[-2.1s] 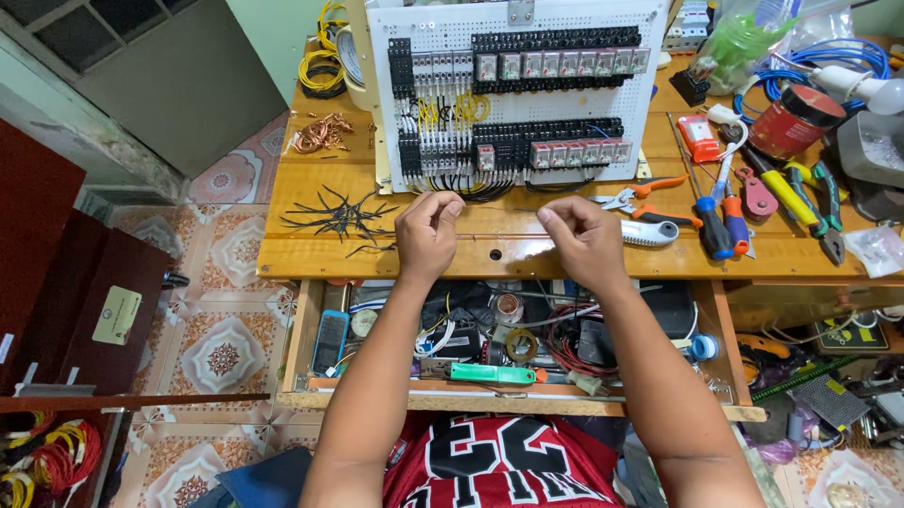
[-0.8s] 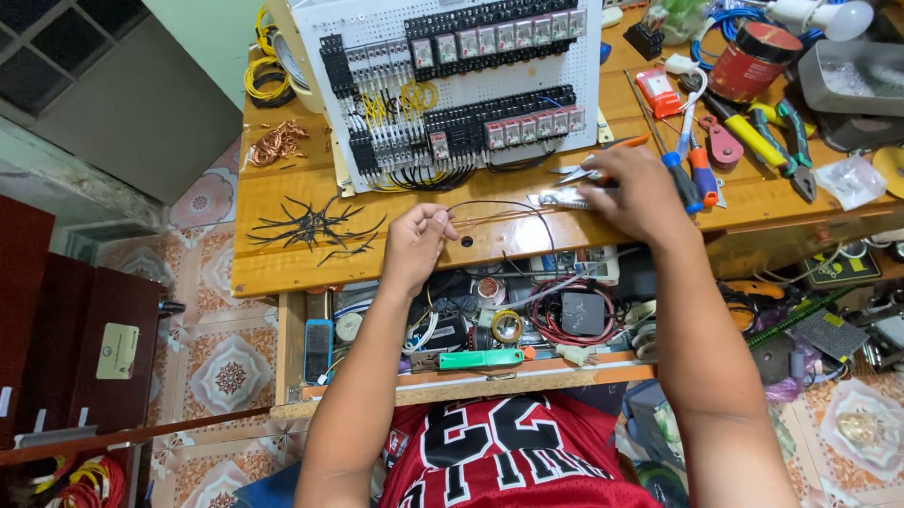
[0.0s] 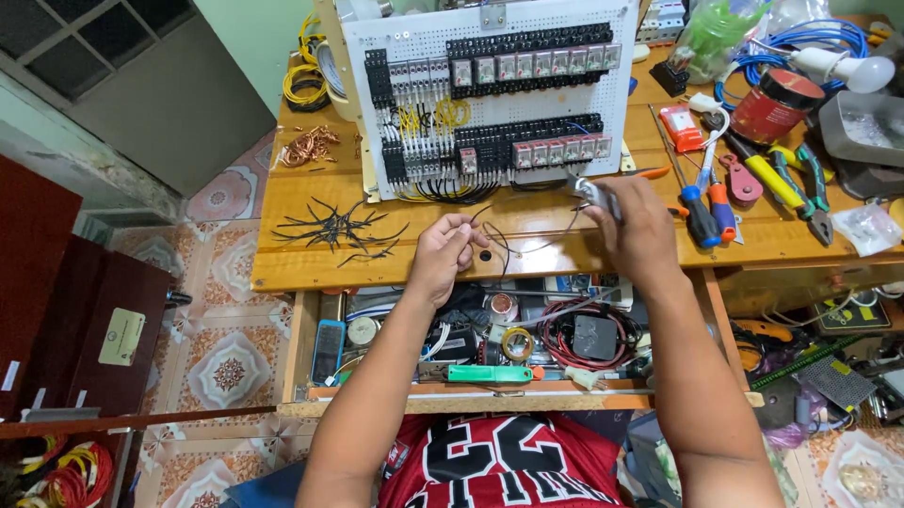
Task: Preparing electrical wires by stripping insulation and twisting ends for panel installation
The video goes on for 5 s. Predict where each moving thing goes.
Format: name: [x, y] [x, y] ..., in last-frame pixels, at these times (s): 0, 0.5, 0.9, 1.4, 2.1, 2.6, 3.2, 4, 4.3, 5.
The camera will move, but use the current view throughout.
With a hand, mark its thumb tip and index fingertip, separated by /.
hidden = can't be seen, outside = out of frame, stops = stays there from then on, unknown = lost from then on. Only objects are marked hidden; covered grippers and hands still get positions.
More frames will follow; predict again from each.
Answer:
silver utility knife: [597, 196] [613, 197] [502, 244] [498, 248] [501, 238] [501, 238] [500, 241] [506, 242] stops
thin black copper-core wire: [504, 247] [548, 220] [533, 219] [538, 222] [546, 212] [544, 220] [542, 221] [538, 217] [537, 213] [526, 206]
left hand: [468, 227]/[474, 221] [470, 225]/[476, 221] [473, 227]/[479, 224] [476, 231]/[482, 227] [482, 234]/[486, 222] [483, 236]/[485, 222] [484, 239]/[487, 224] [488, 246]/[489, 225] stops
right hand: [588, 209]/[597, 185] [598, 198]/[608, 177] [500, 251]/[498, 225] [497, 256]/[496, 225] [504, 250]/[500, 219] [503, 248]/[501, 214] [501, 254]/[499, 223] [506, 251]/[502, 221] stops

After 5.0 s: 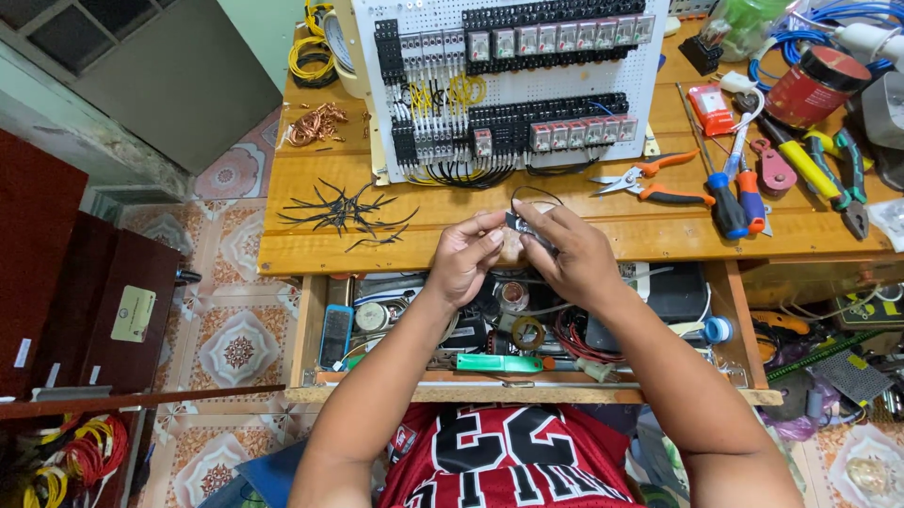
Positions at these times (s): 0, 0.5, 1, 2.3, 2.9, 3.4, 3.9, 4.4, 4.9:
silver utility knife: [525, 230] [537, 224] [525, 231] [522, 234] [520, 231] [519, 232] [548, 236] [542, 249] [537, 232]
thin black copper-core wire: [542, 192] [560, 194] [552, 200] [546, 205] [550, 204] [550, 206] [517, 235] [514, 250] [487, 230]
left hand: [501, 237]/[504, 214] [487, 223]/[494, 202] [496, 219]/[504, 207] [502, 224]/[508, 207] [503, 224]/[507, 209] [497, 221]/[502, 208] [513, 235]/[515, 227] [504, 243]/[508, 240] [454, 210]/[456, 211]
right hand: [526, 240]/[516, 209] [529, 232]/[521, 196] [515, 240]/[508, 203] [516, 239]/[511, 213] [516, 236]/[513, 208] [515, 238]/[508, 210] [527, 243]/[538, 236] [520, 261]/[534, 255] [512, 250]/[521, 248]

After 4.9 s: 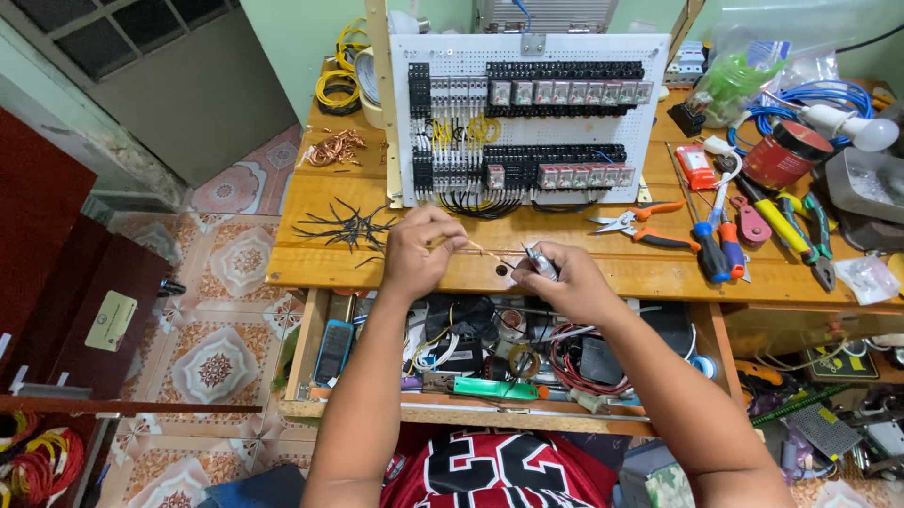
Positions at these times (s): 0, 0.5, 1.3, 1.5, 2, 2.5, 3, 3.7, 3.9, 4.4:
silver utility knife: [541, 262] [502, 233] [523, 259] [521, 258] [542, 242] [551, 234] [523, 245] [525, 258] stops
thin black copper-core wire: [494, 257] [473, 242] [494, 242] [490, 248] [504, 261] [498, 242] [493, 240] [502, 255] stops
left hand: [466, 236]/[467, 237] [387, 194]/[386, 196] [488, 239]/[493, 232] [489, 243]/[493, 245] [502, 254]/[507, 253] [495, 245]/[503, 240] [490, 245]/[498, 225] [500, 255]/[504, 237] stops
right hand: [517, 277]/[525, 276] [472, 248]/[479, 253] [492, 247]/[495, 252] [489, 253]/[495, 260] [510, 239]/[511, 239] [517, 228]/[518, 216] [519, 253]/[517, 228] [519, 263]/[515, 246] stops

